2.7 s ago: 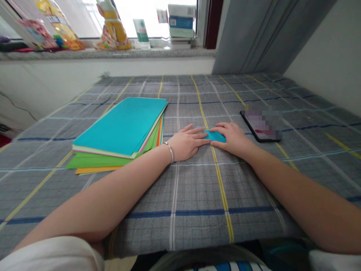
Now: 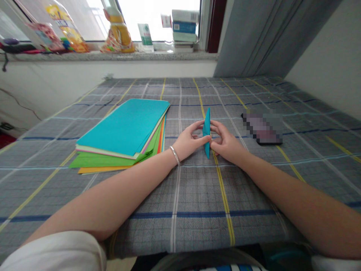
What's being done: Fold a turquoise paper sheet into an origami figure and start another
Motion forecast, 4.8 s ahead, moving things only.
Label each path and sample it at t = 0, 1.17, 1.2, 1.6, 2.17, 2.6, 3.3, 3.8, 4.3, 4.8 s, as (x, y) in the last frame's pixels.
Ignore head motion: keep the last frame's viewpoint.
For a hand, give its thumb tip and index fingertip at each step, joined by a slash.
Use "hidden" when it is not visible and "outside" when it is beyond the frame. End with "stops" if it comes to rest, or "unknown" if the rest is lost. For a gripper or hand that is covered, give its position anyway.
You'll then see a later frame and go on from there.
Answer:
turquoise origami boat: (207, 133) (208, 142) (208, 142) (207, 147) (208, 149) (207, 147) (207, 147) (208, 147) (208, 145) (208, 129)
left hand: (211, 137)/(207, 121) (197, 143)/(209, 125) (197, 143)/(208, 125) (198, 141)/(208, 135) (209, 151)/(207, 135) (209, 156)/(207, 135) (209, 154)/(205, 135) (207, 156)/(196, 143) (209, 153)/(200, 139) (202, 133)/(195, 135)
right hand: (210, 144)/(206, 121) (216, 139)/(203, 127) (216, 140)/(203, 129) (215, 149)/(201, 135) (212, 149)/(201, 141) (207, 155)/(204, 135) (208, 154)/(207, 136) (219, 150)/(215, 149) (208, 151)/(211, 136) (207, 143)/(205, 138)

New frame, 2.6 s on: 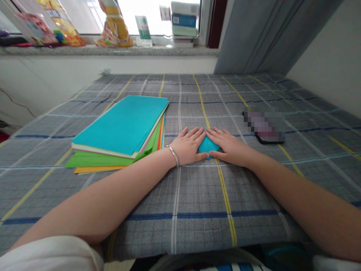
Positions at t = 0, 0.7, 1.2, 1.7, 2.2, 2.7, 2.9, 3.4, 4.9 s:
turquoise origami boat: (208, 146) (208, 146) (208, 145) (209, 144) (209, 127) (209, 132) (207, 132) (211, 135) (210, 131)
left hand: (210, 155)/(208, 133) (210, 153)/(206, 134) (208, 155)/(196, 142) (210, 151)/(200, 138) (203, 131)/(196, 134) (206, 129)/(204, 136) (204, 127)/(203, 133) (207, 131)/(207, 132) (209, 136)/(210, 133)
right hand: (208, 153)/(204, 133) (208, 152)/(208, 135) (220, 148)/(216, 148) (209, 150)/(212, 134) (208, 142)/(206, 136) (209, 142)/(208, 139) (210, 140)/(210, 140) (213, 136)/(209, 133) (214, 135)/(213, 136)

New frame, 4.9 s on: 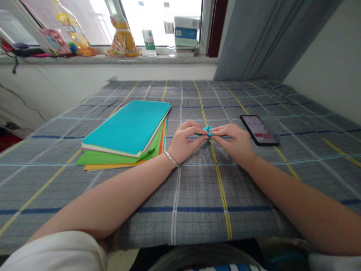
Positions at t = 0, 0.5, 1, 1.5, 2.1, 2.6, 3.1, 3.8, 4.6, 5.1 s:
turquoise origami boat: (208, 132) (209, 137) (210, 142) (211, 140) (212, 137) (210, 138) (213, 136) (214, 141) (212, 137) (207, 137)
left hand: (207, 137)/(207, 134) (195, 131)/(198, 129) (199, 135)/(200, 136) (194, 133)/(194, 136) (193, 136)/(191, 135) (191, 132)/(187, 135) (198, 138)/(198, 138) (206, 147)/(203, 144) (196, 135)/(196, 136) (190, 127)/(185, 132)
right hand: (212, 136)/(211, 137) (216, 133)/(216, 133) (216, 135)/(215, 124) (228, 132)/(225, 134) (232, 134)/(230, 138) (227, 134)/(231, 138) (223, 137)/(223, 135) (214, 143)/(214, 143) (223, 133)/(221, 135) (221, 133)/(227, 138)

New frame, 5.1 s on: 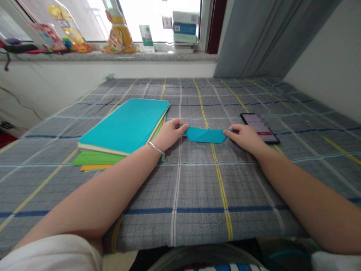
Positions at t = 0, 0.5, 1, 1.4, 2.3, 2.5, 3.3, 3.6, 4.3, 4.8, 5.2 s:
turquoise origami boat: (206, 135) (205, 137) (204, 138) (205, 139) (204, 141) (203, 141) (205, 136) (206, 140) (212, 125) (207, 137) (208, 129)
left hand: (189, 126)/(185, 130) (187, 129)/(183, 133) (187, 131)/(184, 132) (202, 137)/(204, 129) (201, 141)/(199, 129) (194, 139)/(194, 128) (177, 132)/(182, 128) (175, 122)/(182, 123) (181, 119)/(182, 113) (182, 132)/(188, 116) (201, 152)/(203, 138)
right hand: (221, 131)/(227, 137) (220, 130)/(226, 138) (215, 134)/(213, 126) (210, 138)/(203, 127) (207, 146)/(202, 132) (209, 146)/(207, 132) (228, 130)/(220, 131) (236, 117)/(224, 130) (227, 124)/(231, 127) (223, 131)/(214, 124) (219, 137)/(216, 139)

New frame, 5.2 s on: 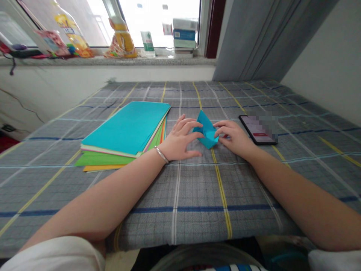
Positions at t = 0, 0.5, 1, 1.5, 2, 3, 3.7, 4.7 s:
turquoise origami boat: (207, 130) (210, 122) (210, 124) (210, 124) (208, 131) (203, 132) (213, 122) (224, 110)
left hand: (201, 152)/(203, 139) (205, 135)/(204, 131) (206, 138)/(207, 134) (205, 138)/(206, 133) (201, 137)/(198, 138) (186, 136)/(191, 130) (184, 135)/(187, 132) (186, 138)/(191, 136)
right hand: (218, 139)/(215, 140) (213, 135)/(210, 128) (215, 137)/(211, 130) (215, 138)/(212, 130) (215, 134)/(214, 124) (218, 137)/(221, 132) (222, 124)/(226, 127) (232, 114)/(232, 114)

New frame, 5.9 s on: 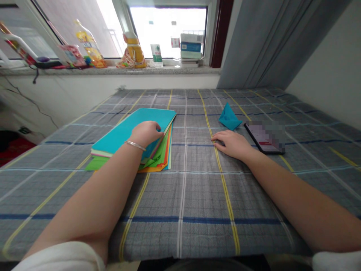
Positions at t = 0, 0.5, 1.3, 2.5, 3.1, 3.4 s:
left hand: (162, 133)/(159, 131) (160, 132)/(157, 133) (154, 137)/(154, 129) (158, 137)/(155, 129) (158, 130)/(156, 128) (170, 124)/(171, 125)
right hand: (215, 143)/(212, 141) (215, 144)/(212, 142) (156, 150)/(151, 146) (161, 146)/(157, 149) (159, 140)/(158, 143) (181, 136)/(177, 136)

